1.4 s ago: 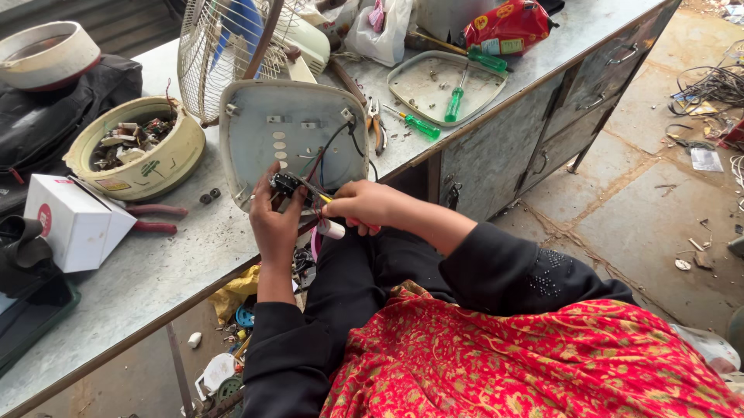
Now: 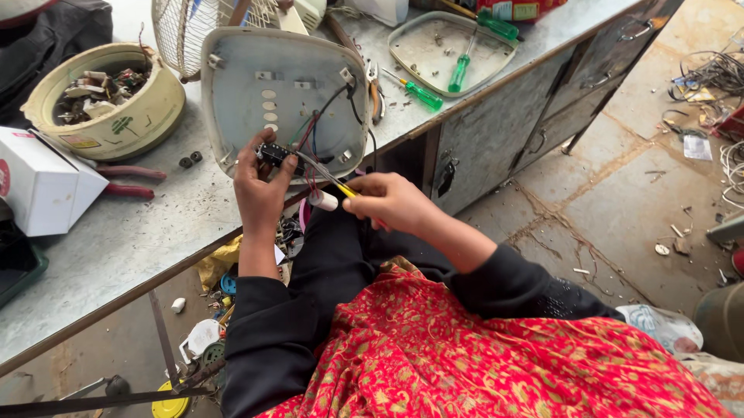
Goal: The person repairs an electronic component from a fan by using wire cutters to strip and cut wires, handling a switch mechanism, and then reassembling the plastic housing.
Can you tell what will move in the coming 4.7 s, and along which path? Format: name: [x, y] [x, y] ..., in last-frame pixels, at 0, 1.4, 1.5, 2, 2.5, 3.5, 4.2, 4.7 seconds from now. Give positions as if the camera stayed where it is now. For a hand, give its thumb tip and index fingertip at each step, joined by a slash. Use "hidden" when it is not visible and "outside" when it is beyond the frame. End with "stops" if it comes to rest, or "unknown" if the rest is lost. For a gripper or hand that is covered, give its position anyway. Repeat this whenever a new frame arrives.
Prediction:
black and metal push-button switch: [277, 157] [279, 158] [280, 159] [280, 158] [280, 156] [274, 150] [276, 156] [293, 165]
wire cutters with yellow and red handles: [337, 182] [339, 180] [334, 181] [324, 173] [327, 176] [338, 186] [327, 182] [331, 184]
left hand: [295, 158]/[270, 132] [294, 159]/[269, 134] [296, 159]/[271, 134] [297, 161]/[271, 131] [295, 159]/[271, 127] [288, 153]/[268, 127] [286, 157]/[257, 143] [305, 170]/[277, 145]
right hand: [349, 204]/[345, 192] [350, 200]/[349, 186] [343, 200]/[345, 190] [330, 182]/[326, 190] [334, 196]/[330, 179] [339, 211]/[336, 195] [327, 200]/[343, 204] [333, 206]/[349, 200]

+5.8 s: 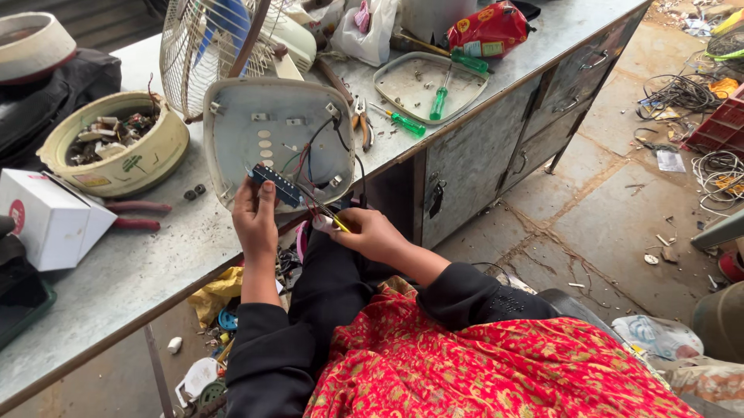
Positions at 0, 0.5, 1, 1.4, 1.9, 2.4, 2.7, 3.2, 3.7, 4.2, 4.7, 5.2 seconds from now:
black and metal push-button switch: [277, 186] [284, 189] [280, 190] [291, 221] [249, 237] [276, 312] [255, 394] outside [257, 387] [265, 359] [271, 371] [273, 399]
wire cutters with yellow and red handles: [332, 216] [325, 212] [323, 215] [329, 209] [343, 215] [415, 283] [386, 351] [353, 398] [357, 378] [365, 351] [403, 386] [369, 389]
left hand: [268, 183]/[263, 168] [276, 187]/[269, 168] [268, 186]/[268, 167] [302, 224]/[296, 211] [232, 250]/[226, 216] [227, 326]/[252, 256] [191, 417]/[229, 326] outside/[189, 384] [184, 389]/[216, 322] [210, 348]/[230, 302] [209, 366]/[242, 309] [201, 394]/[227, 342]
right hand: [336, 236]/[340, 223] [323, 231]/[323, 224] [325, 230]/[321, 236] [328, 221]/[325, 228] [341, 239]/[335, 224] [409, 310]/[384, 269] [393, 367]/[371, 327] [373, 412]/[335, 373] [375, 388]/[342, 344] [381, 369]/[359, 324] [385, 391]/[368, 341] [385, 384]/[353, 350]

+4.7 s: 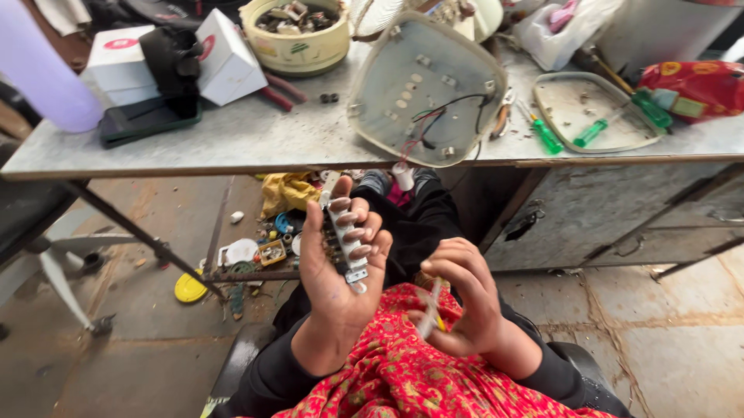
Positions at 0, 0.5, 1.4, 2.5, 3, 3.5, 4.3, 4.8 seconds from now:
black and metal push-button switch: [344, 237] [340, 252] [330, 247] [332, 251] [352, 257] [348, 250] [310, 247] hidden
wire cutters with yellow and red handles: [431, 310] [402, 300] [409, 286] [403, 299] [402, 303] [398, 296] [377, 283] [383, 295]
left hand: [309, 205]/[347, 182] [300, 216]/[331, 194] [303, 225]/[294, 202] [301, 219]/[327, 200] [334, 220]/[364, 180] [324, 215]/[343, 195] [300, 211]/[323, 200] unknown
right hand: [412, 309]/[424, 260] [413, 307]/[407, 261] [415, 302]/[410, 262] [413, 311]/[412, 270] [414, 317]/[410, 274] [418, 316]/[410, 274] [392, 302]/[390, 267] [395, 321]/[393, 291]

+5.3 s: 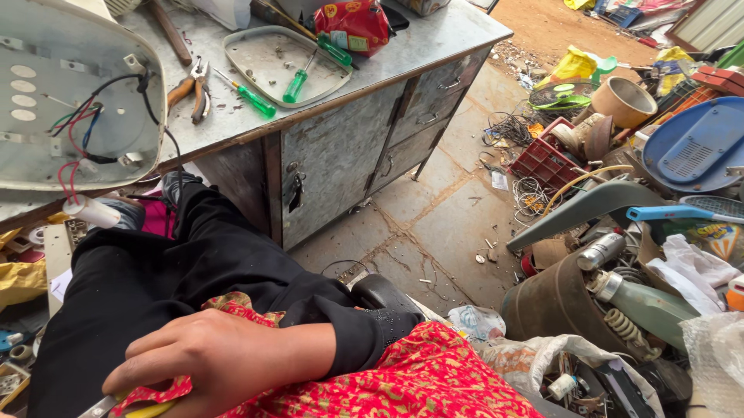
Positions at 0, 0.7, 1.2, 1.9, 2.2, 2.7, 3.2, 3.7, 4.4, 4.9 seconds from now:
wire cutters with yellow and red handles: [107, 406] [184, 355] [133, 396] [128, 392] [133, 399] [123, 383] [140, 375] [133, 394] [135, 398] [139, 376]
right hand: outside/[118, 393] [191, 370]/[168, 346] [164, 405]/[126, 374] [161, 391]/[133, 367] [168, 406]/[132, 390] [155, 377]/[118, 352] [168, 375]/[136, 356] [170, 401]/[136, 380] [156, 402]/[116, 367] [162, 388]/[121, 351]

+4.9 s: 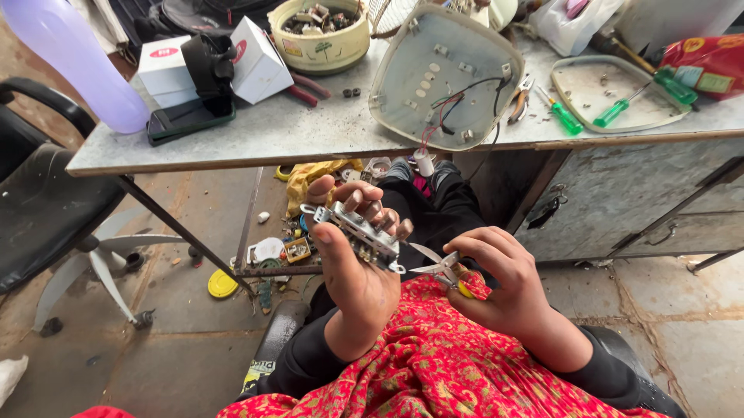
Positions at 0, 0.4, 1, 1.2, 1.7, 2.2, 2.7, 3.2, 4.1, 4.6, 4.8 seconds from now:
black and metal push-button switch: [358, 232] [368, 230] [358, 254] [351, 252] [374, 265] [367, 255] [423, 262] [461, 267] [479, 300] [455, 296] [447, 295]
wire cutters with yellow and red handles: [448, 271] [449, 270] [434, 302] [440, 297] [455, 291] [458, 296] [494, 301] [517, 295] [518, 321] [513, 310] [502, 300]
left hand: [311, 232]/[328, 182] [352, 253]/[334, 194] [348, 282]/[338, 230] [331, 286]/[315, 206] [399, 300]/[369, 243] [428, 279]/[403, 259] [468, 284]/[461, 276] [469, 273]/[492, 269] [505, 304]/[488, 272] [492, 305]/[480, 271] [482, 300]/[472, 269]
right hand: [452, 288]/[451, 248] [447, 288]/[453, 255] [439, 311]/[434, 271] [440, 311]/[434, 270] [440, 298]/[448, 258] [455, 306]/[462, 260] [494, 307]/[516, 268] [525, 311]/[547, 276] [526, 344]/[540, 299] [520, 336]/[537, 284] [518, 317]/[527, 277]

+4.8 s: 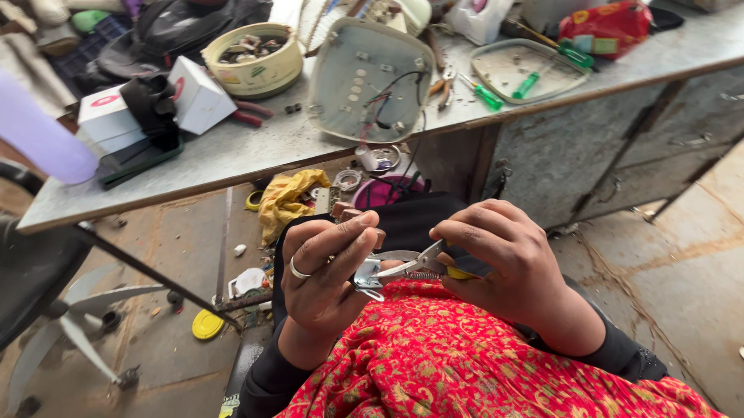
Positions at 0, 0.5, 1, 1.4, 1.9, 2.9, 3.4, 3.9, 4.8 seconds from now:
black and metal push-button switch: [363, 258] [327, 252] [343, 272] [365, 280] [376, 279] [376, 248] [402, 252] [404, 256] [322, 260]
wire cutters with yellow and red handles: [425, 260] [411, 237] [402, 236] [416, 256] [431, 264] [467, 224] [479, 238] [476, 220] [402, 172]
left hand: [399, 260]/[374, 229] [353, 292]/[315, 205] [309, 275]/[340, 212] [328, 264]/[371, 223] [353, 254]/[402, 240] [406, 263]/[395, 208] [438, 280]/[402, 209] [439, 276]/[403, 235] [369, 263]/[326, 239]
right hand: [444, 273]/[439, 234] [424, 245]/[418, 208] [413, 240]/[405, 201] [423, 258]/[414, 219] [449, 278]/[432, 228] [460, 233]/[468, 203] [444, 250]/[444, 216] [437, 238]/[436, 216] [385, 205]/[372, 186]

